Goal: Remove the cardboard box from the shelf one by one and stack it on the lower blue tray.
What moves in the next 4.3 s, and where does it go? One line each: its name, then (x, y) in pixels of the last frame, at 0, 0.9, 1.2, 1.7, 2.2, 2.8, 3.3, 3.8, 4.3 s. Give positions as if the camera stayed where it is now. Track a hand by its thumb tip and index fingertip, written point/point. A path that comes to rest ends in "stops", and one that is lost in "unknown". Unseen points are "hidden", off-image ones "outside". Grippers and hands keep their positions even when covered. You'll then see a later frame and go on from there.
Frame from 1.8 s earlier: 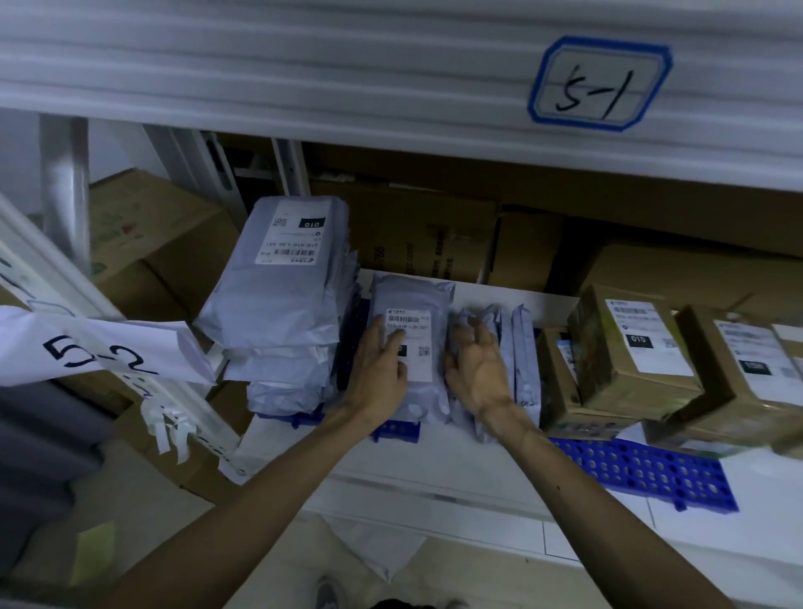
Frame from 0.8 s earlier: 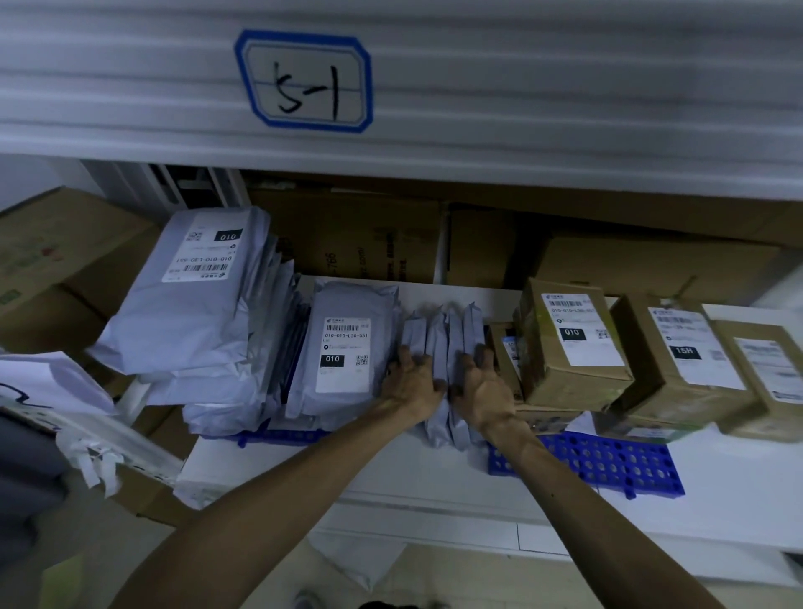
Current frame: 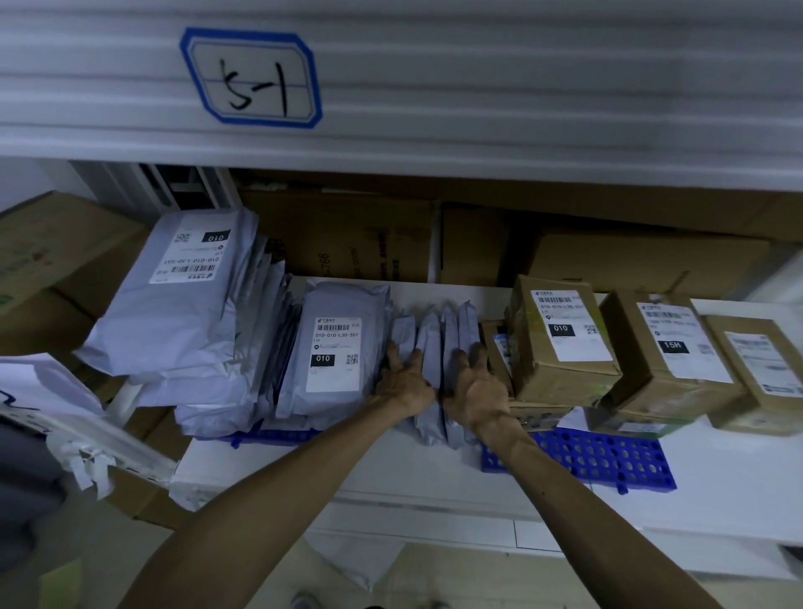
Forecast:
first bunch of grey mailer bags: (418, 364) (415, 364) (414, 360) (413, 331) (375, 305) (336, 313) (327, 314) (332, 326) (332, 326)
second bunch of grey mailer bags: (460, 364) (462, 363) (461, 361) (461, 362) (413, 391) (413, 391) (413, 391) (413, 391) (431, 366)
left hand: (428, 387)/(419, 347) (444, 390)/(416, 346) (437, 383)/(416, 346) (428, 338)/(411, 306) (363, 320)/(342, 274) (311, 323)/(307, 303) (294, 319)/(296, 307) (365, 347)/(363, 314) (423, 409)/(435, 384)
right hand: (439, 391)/(458, 352) (440, 393)/(454, 359) (430, 389)/(454, 355) (435, 393)/(454, 355) (403, 309)/(418, 289) (351, 312)/(383, 287) (343, 320)/(359, 302) (410, 330)/(414, 319) (449, 381)/(449, 379)

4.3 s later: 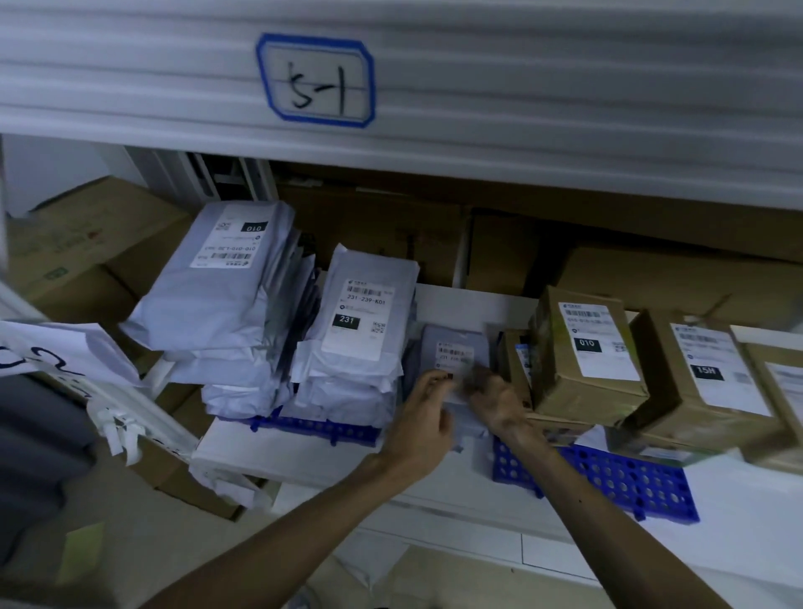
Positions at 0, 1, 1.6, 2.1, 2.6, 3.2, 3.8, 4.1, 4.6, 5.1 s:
second bunch of grey mailer bags: (452, 370) (448, 379) (448, 409) (453, 441) (484, 451) (449, 341) (373, 269) (368, 275) (358, 274) (349, 274)
right hand: (468, 386)/(468, 385) (460, 411)/(472, 415) (462, 438)/(480, 428) (472, 477)/(485, 461) (507, 527)/(536, 487) (487, 418)/(512, 370) (381, 315)/(420, 296) (377, 316)/(398, 305) (362, 315)/(370, 315) (354, 314)/(362, 314)

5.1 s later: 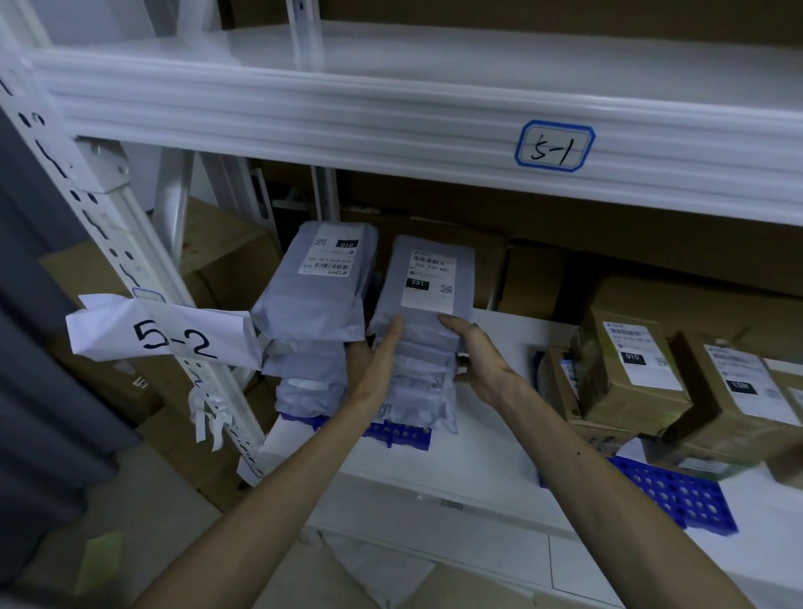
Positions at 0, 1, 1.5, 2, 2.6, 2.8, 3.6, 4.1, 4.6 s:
left hand: (401, 316)/(375, 304) (411, 401)/(405, 385) (554, 483)/(530, 434) unknown
right hand: (441, 318)/(441, 320) (477, 362)/(486, 354) (644, 490)/(670, 418) unknown

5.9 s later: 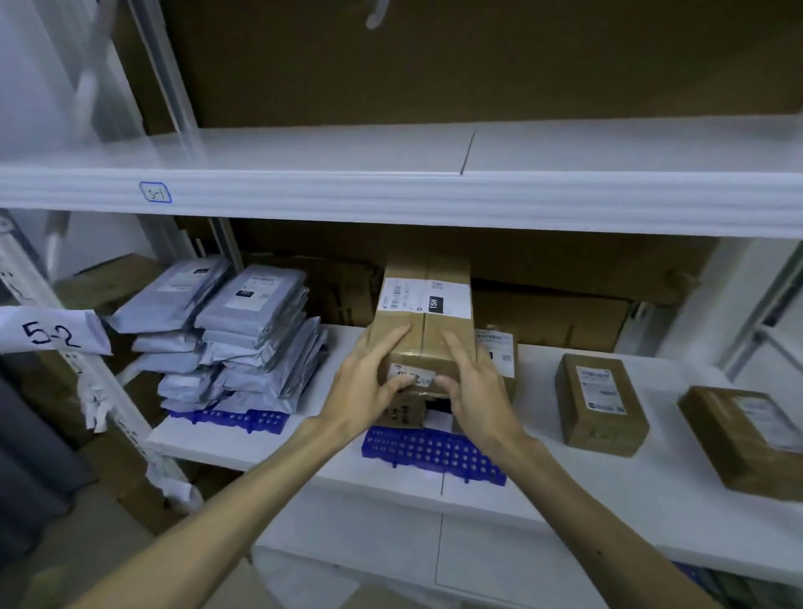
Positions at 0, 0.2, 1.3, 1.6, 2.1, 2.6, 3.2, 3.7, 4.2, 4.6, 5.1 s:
cardboard box with 4010 sticker: (424, 324) (422, 313) (418, 318) (418, 320) (419, 320) (401, 320) (401, 318) (392, 316) stops
left hand: (413, 376)/(409, 319) (413, 353)/(405, 302) (400, 344)/(392, 303) (395, 362)/(381, 307) (394, 364)/(379, 305) (378, 367)/(361, 307) (379, 365)/(357, 305) (384, 363)/(376, 327) (474, 454)/(469, 419) (649, 503)/(636, 429) outside
right hand: (441, 378)/(443, 322) (436, 350)/(438, 303) (415, 347)/(437, 308) (407, 366)/(442, 311) (400, 361)/(448, 318) (394, 366)/(421, 314) (406, 361)/(420, 305) (421, 378)/(437, 337) (534, 463)/(545, 406) (729, 535)/(753, 428) outside

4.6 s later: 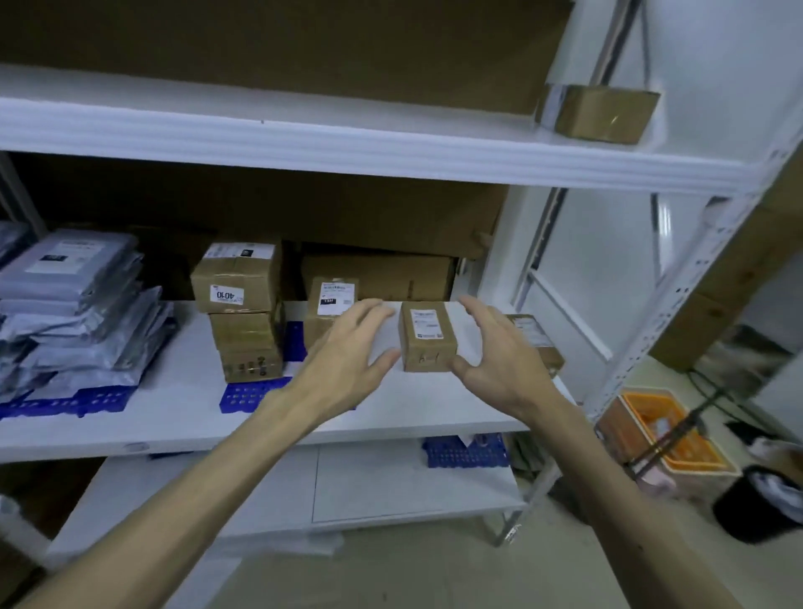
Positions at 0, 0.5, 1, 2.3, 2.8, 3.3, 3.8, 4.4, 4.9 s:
taped cardboard box with small white label: (598, 113) (598, 113) (598, 113) (616, 115) (663, 106) (583, 184) (388, 321) (373, 300) (373, 279)
left hand: (401, 346)/(396, 303) (561, 232)/(566, 173) (670, 125)/(675, 81) (611, 123)/(637, 80) (670, 146)/(703, 85) (577, 269)/(621, 193) (379, 437)/(392, 368) (368, 350)/(367, 306) (364, 312)/(363, 276)
right hand: (441, 353)/(455, 290) (646, 233)/(687, 151) (711, 123)/(736, 71) (633, 120)/(638, 81) (698, 141)/(720, 78) (635, 257)/(662, 179) (440, 428)/(447, 343) (394, 345)/(400, 298) (382, 310)/(390, 274)

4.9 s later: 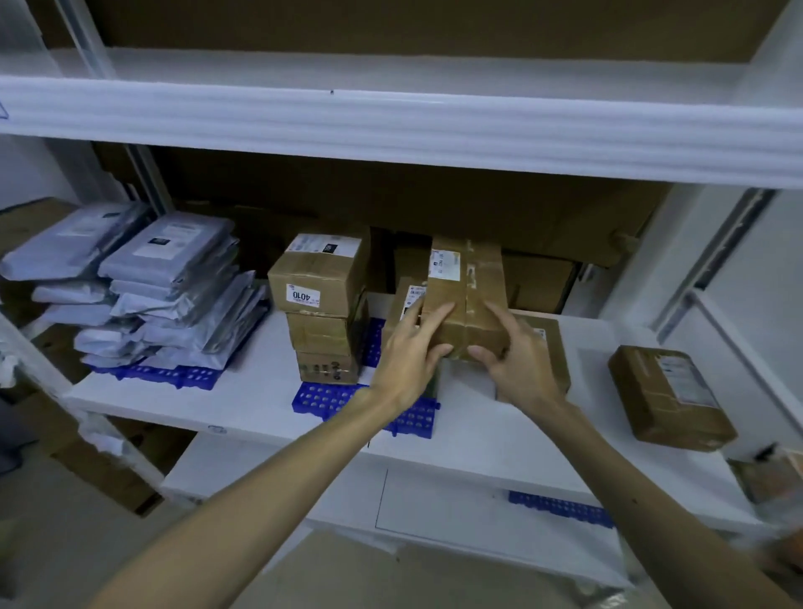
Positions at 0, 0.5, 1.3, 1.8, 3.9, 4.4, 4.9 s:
taped cardboard box with small white label: (464, 299) (422, 291) stops
small cardboard box with large shipping label: (546, 352) (546, 352) (546, 352) (546, 352) (544, 385) (574, 398) (508, 374)
left hand: (446, 346)/(450, 300) (400, 321)/(405, 285) (406, 325)/(405, 278) (427, 323)/(435, 279) (533, 421)/(543, 384) (567, 446)/(589, 398) (492, 449)/(500, 379)
right hand: (471, 346)/(487, 299) (421, 319)/(434, 283) (418, 320)/(435, 284) (485, 329)/(492, 304) (566, 410)/(559, 389) (605, 453)/(603, 401) (543, 452)/(549, 381)

